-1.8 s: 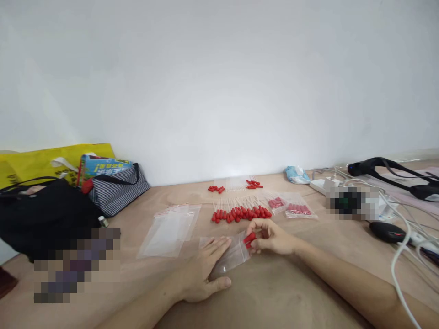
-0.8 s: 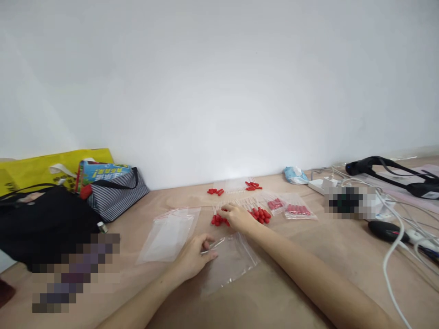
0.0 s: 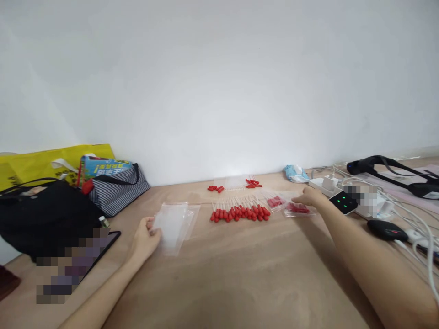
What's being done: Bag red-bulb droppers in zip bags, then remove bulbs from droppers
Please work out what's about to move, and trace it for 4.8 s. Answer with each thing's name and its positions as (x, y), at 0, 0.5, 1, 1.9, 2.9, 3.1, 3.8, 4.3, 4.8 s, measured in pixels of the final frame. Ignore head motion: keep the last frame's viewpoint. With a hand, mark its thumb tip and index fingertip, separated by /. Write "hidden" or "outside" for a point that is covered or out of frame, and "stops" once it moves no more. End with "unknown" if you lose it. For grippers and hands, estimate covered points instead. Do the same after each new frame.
clear zip bag: (173, 225) (169, 224) (167, 232) stops
clear zip bag: (298, 207) (299, 206) (240, 257) (231, 253) (232, 253) (232, 252) (231, 255) stops
left hand: (158, 227)/(155, 219) (184, 242)/(186, 227) (198, 233)/(204, 220) (236, 274)/(237, 237) (237, 273)/(238, 235) (238, 272)/(239, 236) (237, 245)/(245, 251) (236, 244)/(239, 254) (237, 245)/(239, 255)
right hand: (291, 200)/(298, 197) (295, 198)/(299, 200) (240, 244)/(232, 236) (253, 251)/(249, 252) (253, 255)/(252, 256) (253, 256)/(254, 258) (249, 250)/(247, 254) (245, 245)/(246, 252) (244, 251)/(244, 255)

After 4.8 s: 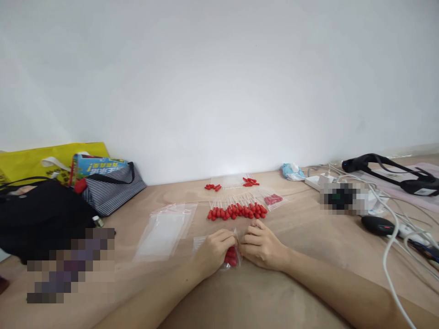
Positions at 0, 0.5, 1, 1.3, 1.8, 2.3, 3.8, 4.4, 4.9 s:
clear zip bag: (229, 254) (229, 254) (228, 256) (228, 258) (226, 248) (228, 244) (231, 247) stops
bunch of red-bulb droppers: hidden hidden hidden hidden hidden (232, 240) (246, 237) (278, 192) (266, 205)
left hand: (233, 243)/(236, 253) (232, 244)/(235, 254) (235, 247)/(232, 254) (237, 250)/(230, 255) (221, 257)/(226, 232) (224, 253)/(229, 231) (224, 254)/(230, 237) stops
right hand: (240, 249)/(241, 253) (241, 250)/(245, 256) (240, 249)/(244, 255) (239, 250)/(244, 256) (249, 252)/(243, 249) (240, 256)/(236, 244) (249, 241)/(250, 234) (274, 195)/(277, 193) (263, 206)/(262, 202)

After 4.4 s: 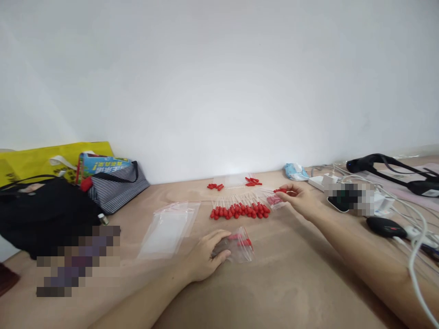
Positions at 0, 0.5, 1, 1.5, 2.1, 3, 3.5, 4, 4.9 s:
clear zip bag: (235, 247) (236, 247) (237, 249) (239, 253) (239, 253) (225, 249) (171, 225) (171, 225) (166, 230)
bunch of red-bulb droppers: (281, 192) (269, 204) (268, 205) (268, 205) (268, 205) hidden hidden hidden hidden
bunch of red-bulb droppers: (243, 243) (243, 243) (243, 243) (245, 240) (255, 246) (275, 211) (240, 192) (225, 210) hidden
left hand: (227, 253)/(233, 236) (228, 254)/(234, 237) (230, 260)/(235, 233) (231, 264)/(234, 232) (231, 265)/(233, 234) (212, 239)/(209, 242) (163, 221)/(159, 208) (183, 227)/(184, 217) (232, 223)/(229, 206)
right hand: (277, 195)/(280, 192) (266, 205)/(265, 202) (244, 253)/(243, 241) (249, 246)/(250, 240) (261, 259)/(255, 243) (282, 209)/(278, 206) (239, 193)/(232, 190) (226, 211)/(224, 213) (279, 196)/(283, 202)

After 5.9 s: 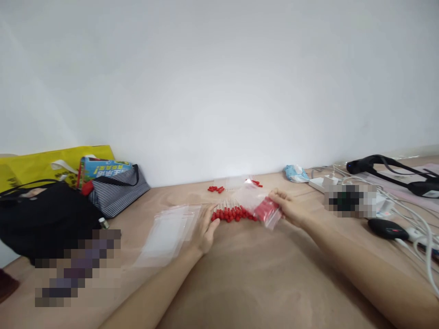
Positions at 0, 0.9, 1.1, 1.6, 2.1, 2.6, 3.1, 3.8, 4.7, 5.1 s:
clear zip bag: (259, 205) (231, 248) (231, 247) (228, 258) (230, 260) (230, 260) (230, 261) (230, 261) (229, 262) (229, 264)
left hand: (217, 219)/(218, 205) (233, 257)/(239, 237) (234, 257)/(239, 238) (233, 239)/(246, 241) (239, 241)/(241, 248) (237, 241)/(239, 249) (238, 241)/(243, 245) (236, 241)/(239, 248) (238, 242)/(237, 250) (237, 245)/(236, 257)
right hand: (268, 195)/(273, 201) (247, 239)/(252, 245) (245, 244)/(250, 253) (243, 247)/(250, 251) (242, 246)/(250, 252) (248, 250)/(248, 254) (246, 252)/(244, 253) (245, 251)/(247, 253) (243, 247)/(247, 252) (240, 251)/(246, 255)

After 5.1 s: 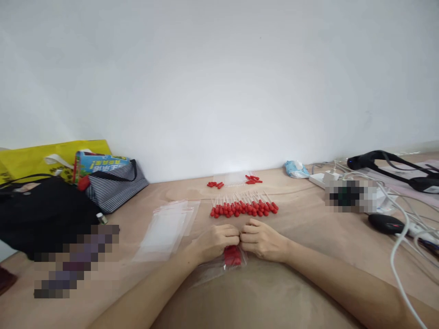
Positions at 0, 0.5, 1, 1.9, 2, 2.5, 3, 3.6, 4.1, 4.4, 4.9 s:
clear zip bag: (228, 260) (228, 254) (233, 247) (233, 243) (232, 243) (233, 246) stops
bunch of red-bulb droppers: hidden hidden hidden (244, 240) (243, 240) (251, 238) (265, 216) (273, 201) stops
left hand: (236, 240)/(235, 253) (232, 232)/(237, 240) (222, 263)/(224, 233) (223, 253)/(228, 235) (223, 253)/(228, 236) (223, 256)/(228, 238) (222, 258)/(228, 238) stops
right hand: (239, 246)/(245, 250) (248, 239)/(248, 244) (243, 242)/(245, 244) (245, 258)/(239, 247) (245, 258)/(241, 250) (257, 248)/(254, 238) (272, 215)/(269, 208) (272, 200)/(270, 198) (269, 203)/(272, 199) (283, 192)/(279, 198) (249, 239)/(251, 238)

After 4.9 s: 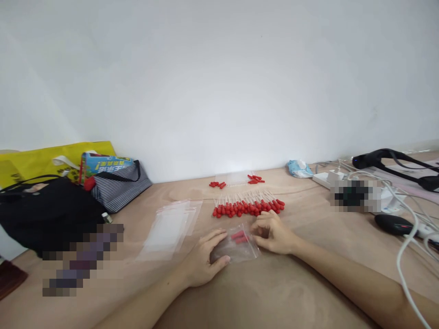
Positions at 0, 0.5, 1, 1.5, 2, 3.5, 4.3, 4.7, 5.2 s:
clear zip bag: (238, 244) (240, 249) (240, 248) (226, 252) (176, 226) (161, 236) stops
bunch of red-bulb droppers: (237, 237) (243, 242) (260, 226) (258, 191) (250, 199) hidden hidden hidden hidden
single red-bulb dropper: hidden hidden hidden hidden hidden hidden (217, 198) (230, 234) (233, 232)
left hand: (227, 260)/(229, 235) (231, 270)/(235, 236) (229, 267)/(233, 236) (213, 237)/(209, 242) (164, 226)/(158, 221) (224, 262)/(229, 239) (217, 202)/(217, 205) (222, 235)/(223, 235) (230, 238)/(233, 231)
right hand: (252, 239)/(254, 238) (248, 250)/(251, 242) (265, 232)/(262, 226) (266, 191)/(264, 187) (253, 201)/(245, 200) (255, 254)/(243, 234) (255, 253)/(244, 233) (249, 239)/(243, 221) (241, 232)/(239, 233)

